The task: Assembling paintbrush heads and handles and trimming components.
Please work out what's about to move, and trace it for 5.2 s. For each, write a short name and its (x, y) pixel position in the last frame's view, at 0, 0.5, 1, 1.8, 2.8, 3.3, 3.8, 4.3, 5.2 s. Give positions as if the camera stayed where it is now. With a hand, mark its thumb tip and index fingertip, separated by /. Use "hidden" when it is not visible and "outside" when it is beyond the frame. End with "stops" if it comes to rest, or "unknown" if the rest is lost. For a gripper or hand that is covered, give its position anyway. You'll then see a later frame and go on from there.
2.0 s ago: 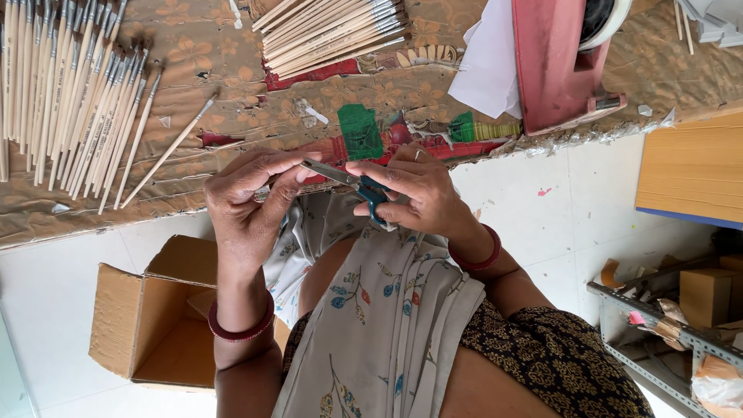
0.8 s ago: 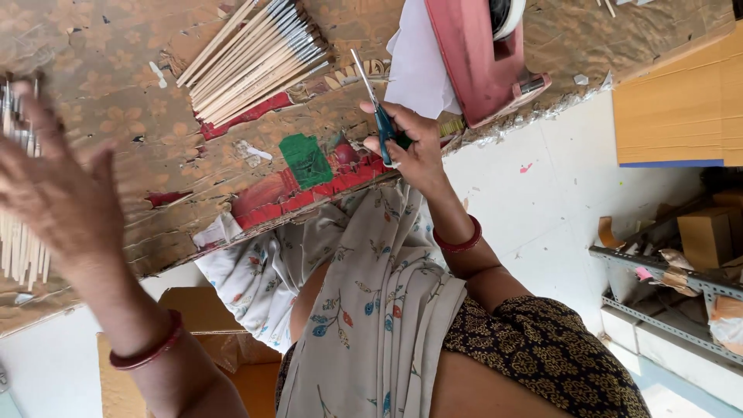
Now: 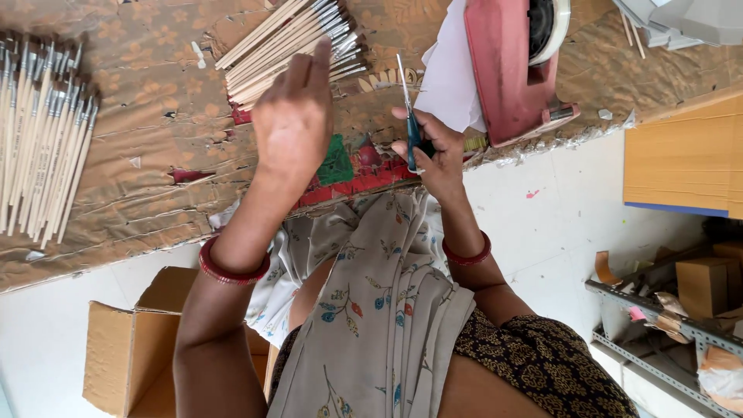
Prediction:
teal-handled scissors: (410, 116) (414, 124) (383, 169) (335, 212) (352, 193) (346, 201) (336, 205) (333, 208) (335, 212)
wooden paintbrush: hidden (243, 133) (248, 180) (262, 204) (107, 229) hidden hidden hidden hidden
wooden paintbrush: hidden (238, 131) (239, 186) (253, 206) (97, 219) (255, 195) (260, 197) (253, 209) (246, 218)
left hand: (307, 77)/(314, 48) (241, 120)/(246, 98) (247, 180)/(256, 163) (266, 203)/(264, 190) (167, 143)/(162, 128) (255, 195)/(256, 175) (263, 195)/(270, 176) (273, 201)/(277, 184) (274, 204)/(273, 189)
right hand: (390, 146)/(398, 111) (395, 149)/(401, 114) (377, 190)/(377, 148) (347, 234)/(327, 192) (355, 227)/(349, 178) (351, 228)/(337, 182) (344, 235)/(329, 189) (342, 234)/(325, 189) (343, 242)/(327, 193)

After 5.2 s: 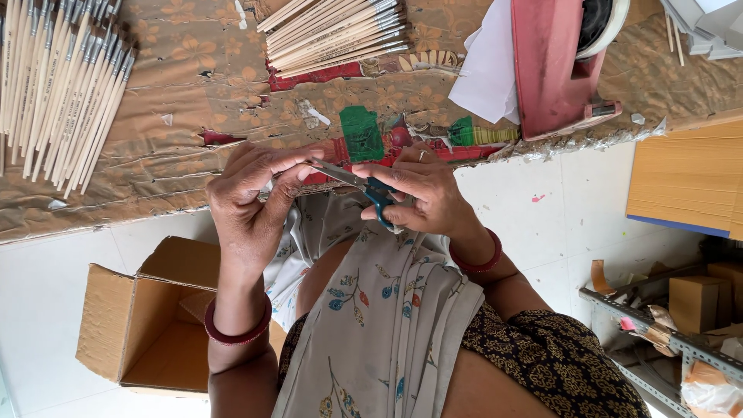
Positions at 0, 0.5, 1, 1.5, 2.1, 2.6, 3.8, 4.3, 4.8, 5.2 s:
teal-handled scissors: (365, 186) (366, 183) (366, 191) (363, 192) (381, 169) (455, 103) (479, 121) (476, 100) (448, 110) (449, 105)
wooden paintbrush: (273, 180) (256, 185) (266, 190) (267, 193) (229, 174) (187, 147) (95, 117) hidden hidden hidden
left hand: (310, 167)/(311, 152) (312, 174)/(308, 159) (305, 172)/(307, 154) (309, 179)/(310, 163) (279, 150)/(283, 140) (365, 75)/(372, 52) (122, 93)/(17, 37) (170, 82)/(117, 33) (106, 85)/(52, 41) (87, 110)/(51, 72)
right hand: (368, 218)/(360, 165) (370, 207)/(361, 163) (369, 223)/(362, 170) (366, 222)/(357, 171) (376, 196)/(375, 153) (434, 131)/(435, 94) (452, 131)/(468, 98) (458, 109)/(489, 82) (427, 107)/(457, 76) (421, 106)/(445, 80)

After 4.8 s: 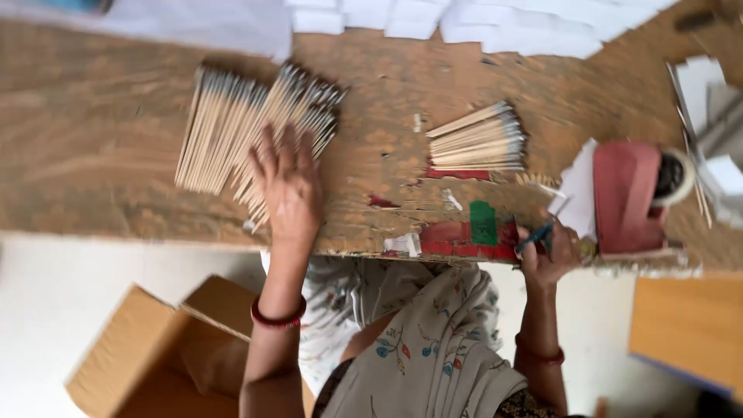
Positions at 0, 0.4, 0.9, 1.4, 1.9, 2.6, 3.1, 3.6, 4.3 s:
teal-handled scissors: (536, 235) (539, 231) (540, 231) (535, 227) (557, 221) (550, 210) (546, 215) (551, 214) (552, 209)
left hand: (315, 160)/(305, 130) (291, 171)/(285, 144) (299, 174)/(293, 150) (290, 154)/(286, 134) (438, 175)/(446, 158) (473, 175)/(469, 168) (474, 180)/(471, 172) (473, 184)/(470, 179) (472, 176)/(467, 172)
right hand: (520, 229)/(547, 213) (515, 227)/(538, 213) (520, 228)/(541, 216) (510, 225)/(535, 208) (535, 229)/(547, 209) (533, 227)/(532, 205) (531, 225)/(531, 205) stops

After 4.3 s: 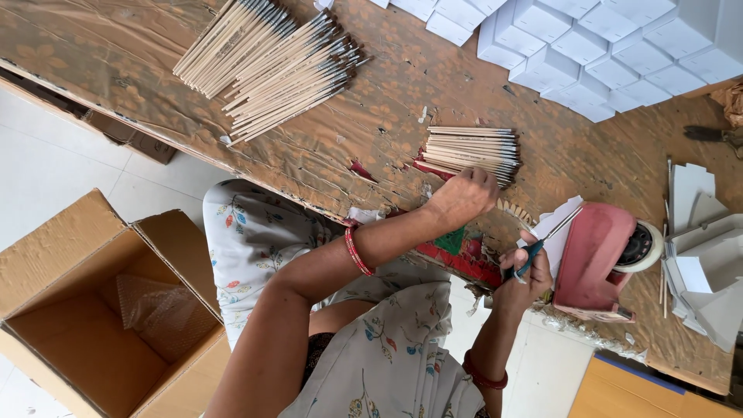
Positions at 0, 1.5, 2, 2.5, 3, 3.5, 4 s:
wooden paintbrush: hidden hidden (451, 186) (482, 140) (478, 154) (479, 173) (482, 186)
wooden paintbrush: hidden hidden (451, 177) (453, 138) (443, 147) (455, 174) (454, 181)
left hand: (477, 195)/(474, 190) (486, 209)/(484, 196) (492, 206)/(493, 192) (459, 148)/(478, 138) (453, 154)/(466, 146) (470, 166)/(475, 167) (462, 170)/(475, 172)

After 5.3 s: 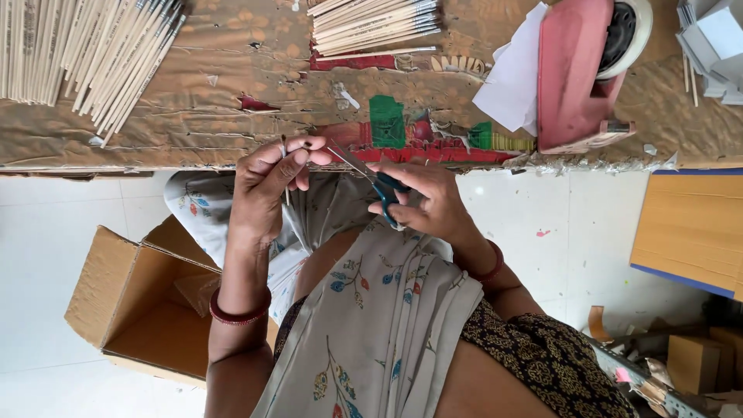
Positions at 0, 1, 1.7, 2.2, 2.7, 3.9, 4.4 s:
teal-handled scissors: (375, 182) (372, 188) (390, 170) (379, 191) (372, 189) (376, 187) (383, 181)
wooden paintbrush: (300, 157) (299, 173) (186, 119) (179, 84) stops
wooden paintbrush: (286, 170) (291, 176) (180, 114) (295, 156) (299, 160) (292, 172) (268, 156)
left hand: (302, 154)/(316, 141) (324, 166)/(329, 152) (233, 59)/(241, 59) (297, 157)/(310, 138) (305, 161)/(314, 145) (321, 163)/(328, 145) (305, 134)/(308, 129)
right hand: (380, 210)/(373, 164) (382, 210)/(372, 167) (388, 205)/(391, 160) (380, 214)/(378, 169) (374, 213)/(368, 170) (377, 213)/(375, 168) (381, 208)/(381, 160)

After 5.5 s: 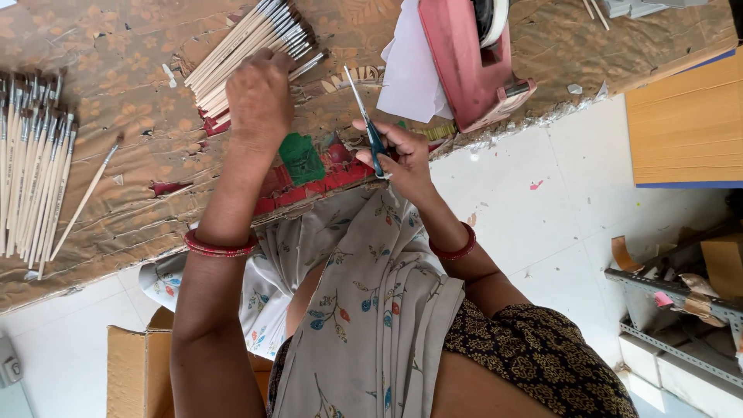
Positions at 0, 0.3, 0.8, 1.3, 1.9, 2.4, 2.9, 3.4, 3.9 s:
teal-handled scissors: (369, 128) (368, 127) (369, 130) (363, 161) (315, 232) (311, 232) (309, 233) (322, 211) (318, 225)
wooden paintbrush: hidden hidden (227, 126) (239, 188) (230, 229) (230, 237) (217, 251) (161, 260) (56, 214)
wooden paintbrush: hidden hidden (219, 122) (231, 205) (227, 230) (227, 234) (221, 250) (166, 251) (225, 225)
left hand: (267, 77)/(280, 69) (283, 90)/(287, 67) (216, 111)/(221, 89) (235, 189)/(237, 169) (237, 224)/(246, 208) (244, 227)/(248, 214) (252, 233)/(250, 222) (209, 206)/(216, 202) (230, 225)/(234, 200)
right hand: (357, 156)/(360, 121) (357, 158)/(358, 122) (359, 160)/(359, 126) (357, 189)/(353, 148) (327, 253)/(301, 214) (325, 253)/(299, 217) (323, 255)/(295, 217) (331, 239)/(317, 196) (333, 248)/(307, 207)

